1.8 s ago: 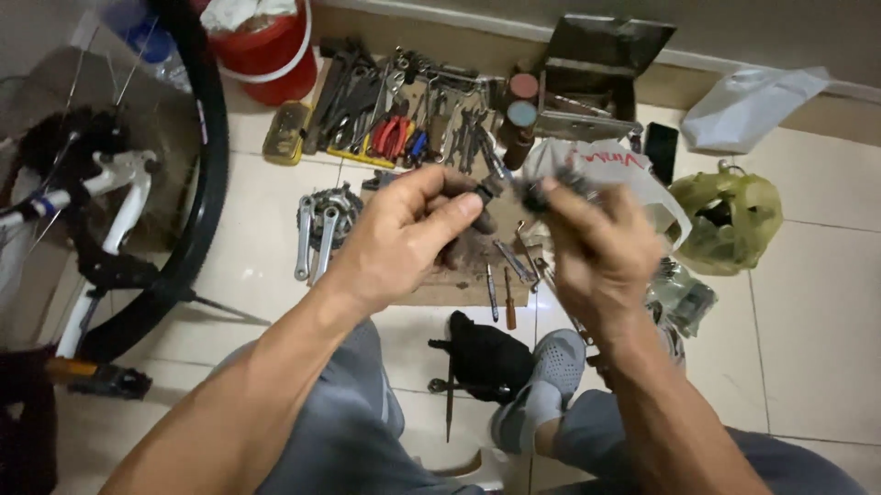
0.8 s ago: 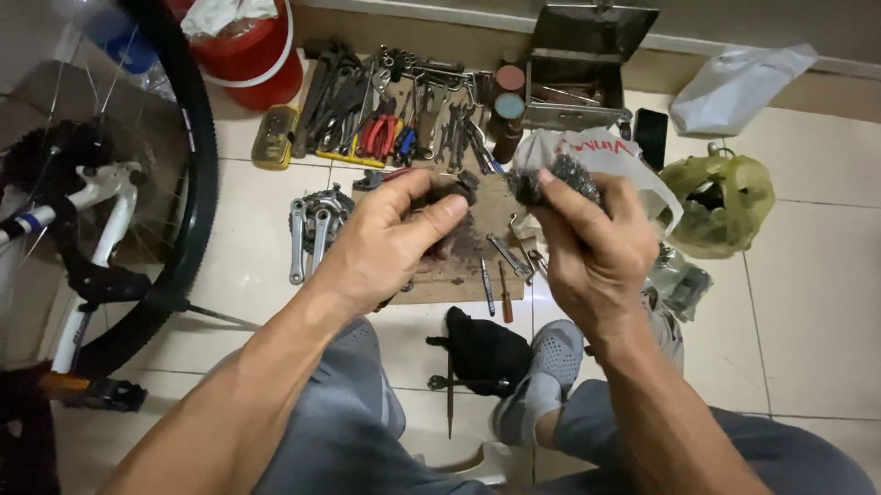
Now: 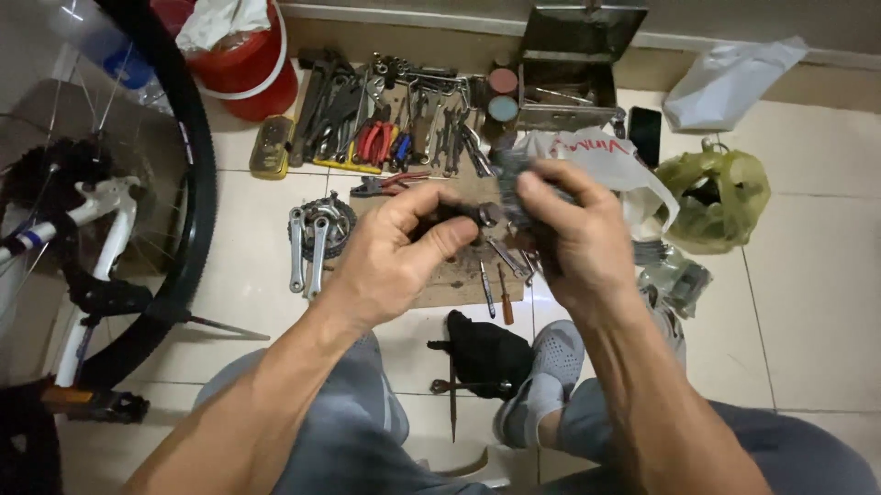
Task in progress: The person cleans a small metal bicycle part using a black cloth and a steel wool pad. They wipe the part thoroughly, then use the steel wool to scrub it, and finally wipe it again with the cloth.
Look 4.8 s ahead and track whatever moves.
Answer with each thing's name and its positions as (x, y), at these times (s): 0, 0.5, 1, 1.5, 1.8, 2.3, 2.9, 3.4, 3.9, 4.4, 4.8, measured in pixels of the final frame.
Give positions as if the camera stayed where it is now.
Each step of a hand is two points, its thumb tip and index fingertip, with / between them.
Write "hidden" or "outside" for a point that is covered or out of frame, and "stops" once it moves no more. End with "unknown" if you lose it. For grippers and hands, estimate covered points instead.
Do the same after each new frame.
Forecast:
metal bottom bracket spindle: (472, 216) (451, 216) (470, 230) (464, 217) (439, 252) (457, 242) (437, 210) (451, 224) (460, 226) (469, 225) (471, 217)
steel wool pad: (520, 197) (491, 209) (508, 197) (537, 187) (468, 219) (514, 197) (499, 222) (491, 209) (496, 205) (522, 204) (525, 184)
left hand: (474, 221)/(483, 211) (460, 224)/(471, 207) (466, 230)/(476, 215) (451, 217)/(472, 206) (447, 210)/(470, 210) (453, 225)/(454, 236) (454, 226)/(448, 218) (453, 227)/(440, 228) (456, 220)/(453, 228) (463, 212)/(462, 224) (461, 212)/(466, 220)
right hand: (520, 180)/(525, 171) (490, 209)/(503, 178) (504, 198)/(510, 177) (525, 197)/(533, 166) (481, 236)/(483, 200) (522, 204)/(517, 190) (504, 236)/(511, 190) (489, 195)/(492, 187) (491, 208)/(501, 179) (510, 206)/(515, 183) (533, 195)/(532, 167)

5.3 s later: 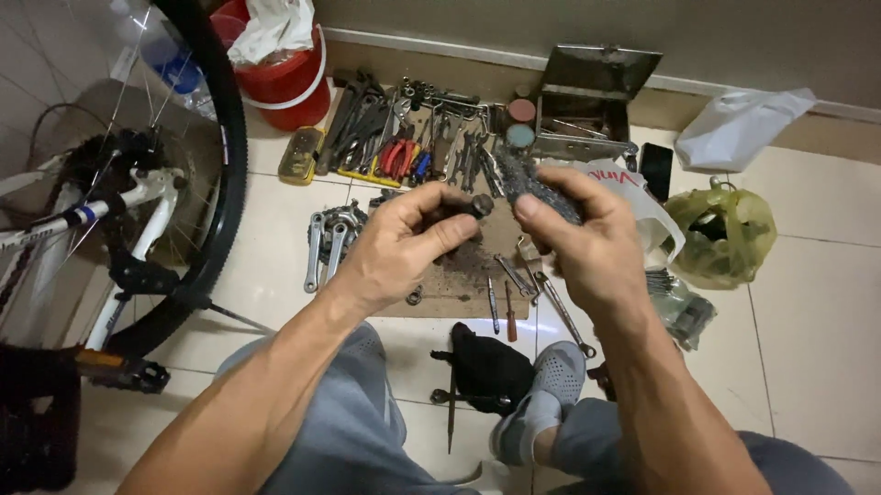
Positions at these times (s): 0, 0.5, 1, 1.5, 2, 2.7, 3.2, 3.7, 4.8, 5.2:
metal bottom bracket spindle: (471, 209) (452, 218) (453, 220) (454, 217) (455, 208) (466, 216) (468, 222) (444, 255) (459, 224) (460, 226)
steel wool pad: (534, 190) (512, 202) (505, 201) (511, 216) (535, 196) (547, 197) (538, 188) (517, 186) (527, 189) (542, 178)
left hand: (474, 218)/(482, 218) (478, 228)/(483, 220) (466, 220)/(463, 211) (472, 220)/(466, 211) (481, 221)/(479, 204) (471, 205)/(486, 216) (477, 214)/(478, 212) (473, 210)/(479, 212) (475, 213)/(483, 216) (471, 207)/(478, 208)
right hand: (504, 205)/(513, 174) (486, 222)/(497, 192) (494, 201)/(496, 191) (504, 194)/(517, 180) (523, 202)/(537, 174) (517, 211)/(539, 179) (509, 211)/(535, 170) (480, 216)/(504, 176) (492, 220)/(512, 181) (504, 208)/(525, 170)

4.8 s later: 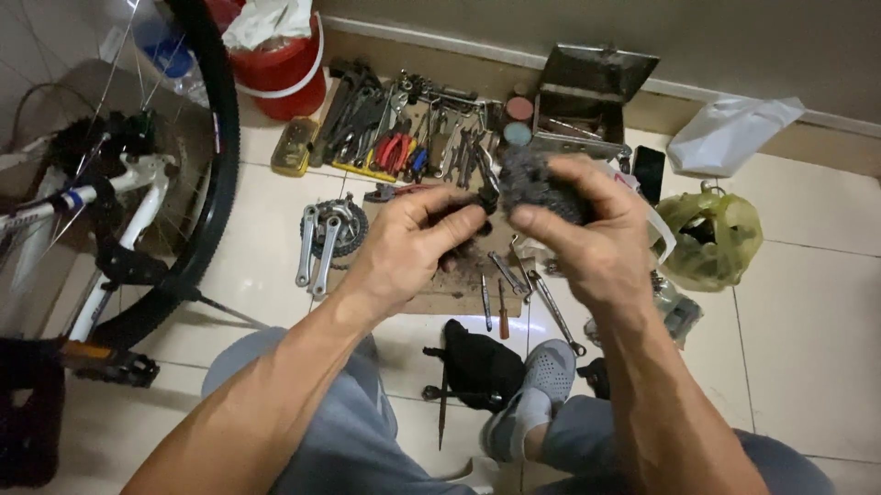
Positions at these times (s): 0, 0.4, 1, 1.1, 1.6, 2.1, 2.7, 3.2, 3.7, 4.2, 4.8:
metal bottom bracket spindle: (468, 220) (468, 222) (453, 255) (455, 255) (452, 248) (466, 230) (484, 210) (505, 227) (506, 236) (523, 241) (508, 228)
steel wool pad: (538, 187) (553, 177) (536, 181) (550, 182) (554, 193) (517, 249) (475, 278) (503, 271) (554, 223) (573, 217) (565, 217)
left hand: (485, 210)/(492, 214) (481, 204)/(487, 205) (486, 203)/(494, 214) (483, 205)/(490, 216) (475, 194)/(481, 208) (479, 199)/(479, 186) (487, 216)/(482, 185) (501, 233)/(520, 206) (514, 241)/(526, 217) (499, 242)/(518, 223) (498, 228)/(510, 212)
right hand: (501, 218)/(523, 179) (513, 205)/(535, 169) (501, 217)/(521, 173) (518, 215)/(538, 173) (554, 200)/(562, 168) (534, 232)/(510, 210) (487, 244)/(478, 224) (501, 225)/(509, 205) (558, 220)/(564, 187) (556, 230)/(569, 201) (555, 224)/(558, 190)

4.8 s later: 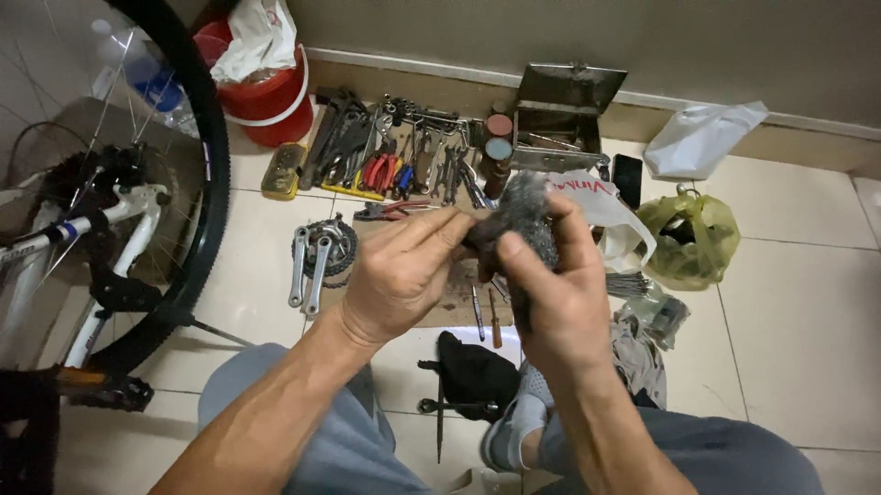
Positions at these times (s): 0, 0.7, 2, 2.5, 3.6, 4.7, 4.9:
metal bottom bracket spindle: (474, 239) (486, 240) (463, 242) (463, 238) (456, 237) (449, 223) (445, 227)
steel wool pad: (522, 226) (531, 225) (509, 232) (509, 228) (499, 219) (522, 200) (491, 204)
left hand: (464, 240)/(474, 224) (470, 243)/(479, 223) (458, 244)/(458, 225) (460, 242)/(462, 225) (450, 241)/(456, 228) (446, 226)/(446, 213) (445, 227)/(452, 217)
right hand: (511, 232)/(515, 201) (531, 212)/(528, 189) (489, 240)/(506, 203) (491, 242)/(511, 198) (495, 212)/(499, 187) (512, 207)/(519, 168) (470, 222)/(501, 166)

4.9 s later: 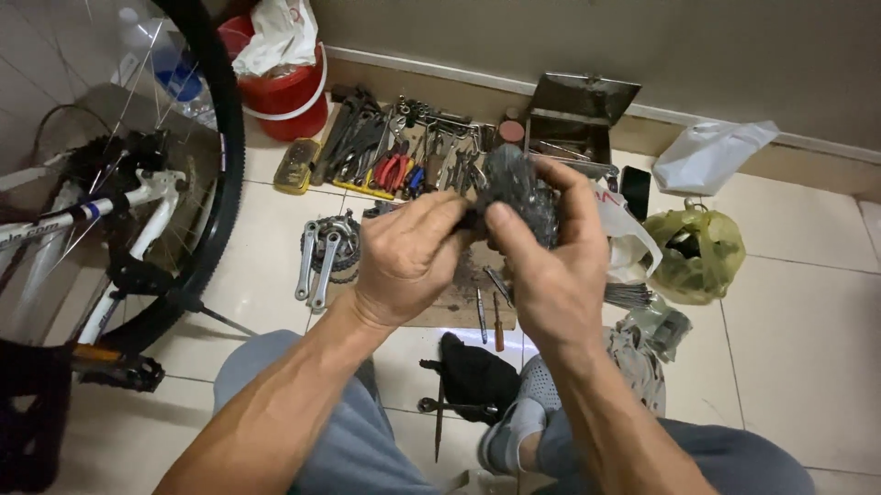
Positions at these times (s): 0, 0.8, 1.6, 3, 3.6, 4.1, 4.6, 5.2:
metal bottom bracket spindle: (469, 219) (481, 212) (500, 224) (445, 227) (456, 254) (429, 303) (413, 319) (418, 290)
steel wool pad: (518, 197) (546, 194) (534, 205) (519, 267) (533, 245) (514, 313) (514, 328) (501, 323)
left hand: (469, 219)/(477, 209) (456, 215)/(479, 195) (485, 227)/(507, 212) (397, 198)/(411, 199) (437, 214)/(448, 218) (448, 259)/(446, 267) (436, 287)/(437, 293) (431, 280)/(435, 272)
right hand: (498, 212)/(529, 162) (528, 210)/(546, 164) (526, 212)/(537, 186) (531, 242)/(515, 231) (536, 246)/(538, 219) (501, 325)/(518, 306) (508, 354)/(513, 338) (495, 360)/(490, 358)

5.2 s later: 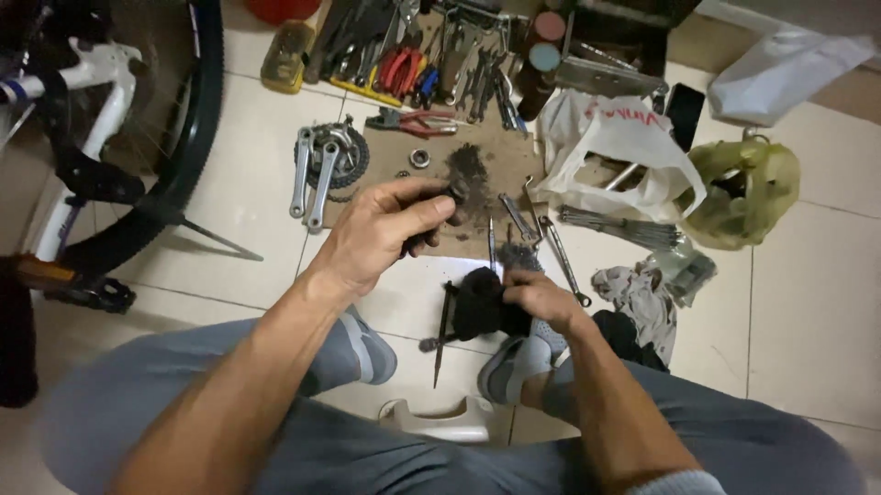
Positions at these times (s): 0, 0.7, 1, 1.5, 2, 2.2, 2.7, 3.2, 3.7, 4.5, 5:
metal bottom bracket spindle: (434, 216) (450, 232) (446, 240) (459, 240) (467, 187) (468, 199) (496, 205) (480, 214) (468, 187) (453, 191) (419, 188)
black cloth: (485, 304) (487, 286) (545, 262) (506, 245) (557, 215) (522, 208) (532, 242) (510, 256) (543, 229) (499, 248) (493, 233)
left hand: (451, 204)/(456, 195) (470, 232)/(493, 216) (481, 226)/(495, 206) (497, 244)/(489, 236) (452, 188)/(473, 179) (463, 195)/(482, 191) (481, 199)/(496, 195) (484, 211)/(489, 193) (467, 200)/(473, 170) (468, 191)/(475, 170) (411, 140)/(419, 126)
right hand: (510, 295)/(503, 291) (504, 242)/(505, 212) (558, 190)/(536, 178) (528, 184)/(506, 185) (639, 144)/(607, 148) (580, 177)/(545, 150) (580, 161)/(562, 152) (522, 167)/(518, 177) (575, 180)/(569, 168) (505, 190)/(519, 178) (542, 168)/(531, 168)

